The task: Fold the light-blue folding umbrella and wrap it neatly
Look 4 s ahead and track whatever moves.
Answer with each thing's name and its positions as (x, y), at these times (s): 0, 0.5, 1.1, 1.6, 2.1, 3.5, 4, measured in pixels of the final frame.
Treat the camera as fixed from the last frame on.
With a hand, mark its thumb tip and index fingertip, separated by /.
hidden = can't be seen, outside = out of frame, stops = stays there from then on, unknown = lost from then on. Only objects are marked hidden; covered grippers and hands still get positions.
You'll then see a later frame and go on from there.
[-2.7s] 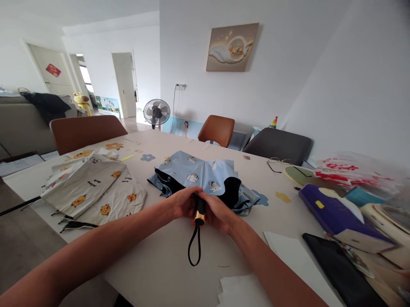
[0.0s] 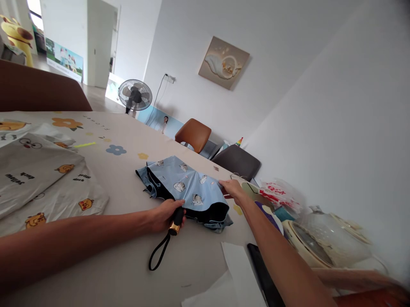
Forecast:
right hand: (219, 181)/(221, 186) (221, 183)/(225, 187) (229, 204)/(229, 212) (229, 176)/(226, 175) (185, 166)/(185, 167) (183, 177)/(182, 181) (199, 163)/(197, 161)

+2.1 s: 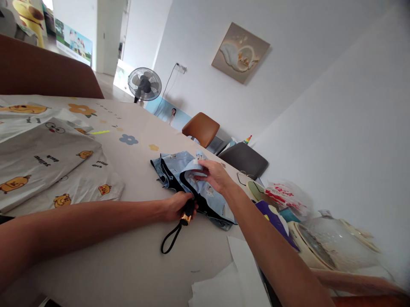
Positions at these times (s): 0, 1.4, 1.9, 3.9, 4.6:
right hand: (199, 161)/(199, 162) (195, 171)/(194, 175) (213, 159)/(210, 157) (226, 175)/(226, 180) (232, 190)/(234, 199)

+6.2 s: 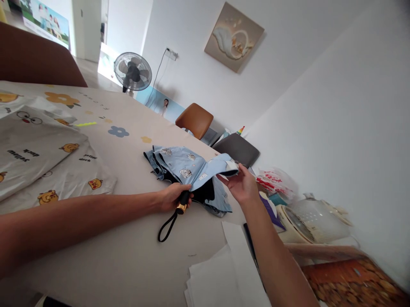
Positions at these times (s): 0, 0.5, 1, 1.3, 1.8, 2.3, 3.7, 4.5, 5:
left hand: (191, 187)/(190, 190) (192, 186)/(190, 190) (192, 186)/(191, 190) (191, 188)/(192, 190) (189, 186)/(191, 189) (189, 186)/(192, 189) (194, 189)/(195, 193) (194, 187)/(196, 196) (191, 188)/(191, 195)

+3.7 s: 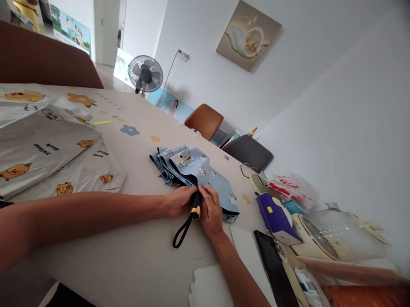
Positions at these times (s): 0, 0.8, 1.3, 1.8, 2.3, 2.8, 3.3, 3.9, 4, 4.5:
light-blue folding umbrella: (195, 176) (194, 175) (191, 175) (186, 173) (187, 172) stops
right hand: (203, 199)/(198, 185) (206, 206)/(202, 193) (206, 173)/(201, 171) (176, 157)/(177, 158) (168, 156)/(168, 158) (192, 151)/(193, 152) (177, 151)/(182, 148) (206, 187)/(203, 178) (205, 194)/(200, 181) (202, 193)/(196, 183)

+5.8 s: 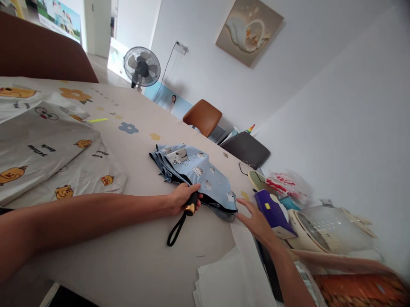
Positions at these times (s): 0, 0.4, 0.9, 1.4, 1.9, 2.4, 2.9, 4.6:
right hand: (237, 209)/(236, 198) (232, 201)/(231, 207) (227, 204)/(227, 205) (244, 189)/(238, 186) (208, 194)/(208, 192) (205, 187)/(204, 189) (204, 190)/(206, 195) (204, 155)/(206, 150)

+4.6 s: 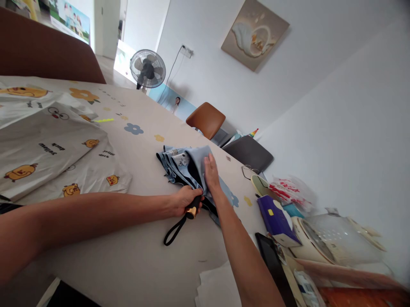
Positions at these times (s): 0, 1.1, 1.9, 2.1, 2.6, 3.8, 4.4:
light-blue folding umbrella: (194, 176) (193, 176) (203, 178) (203, 177) (203, 177) (205, 179) (206, 180)
left hand: (203, 192)/(202, 196) (205, 190)/(200, 195) (210, 186)/(205, 192) (209, 185)/(205, 191) (209, 186)/(204, 192) (209, 189)/(204, 195) (210, 192)/(205, 199)
right hand: (208, 159)/(210, 154) (195, 160)/(198, 156) (242, 206)/(242, 206) (242, 203)/(240, 206) (235, 200)/(237, 203) (210, 204)/(210, 206) (221, 190)/(218, 194)

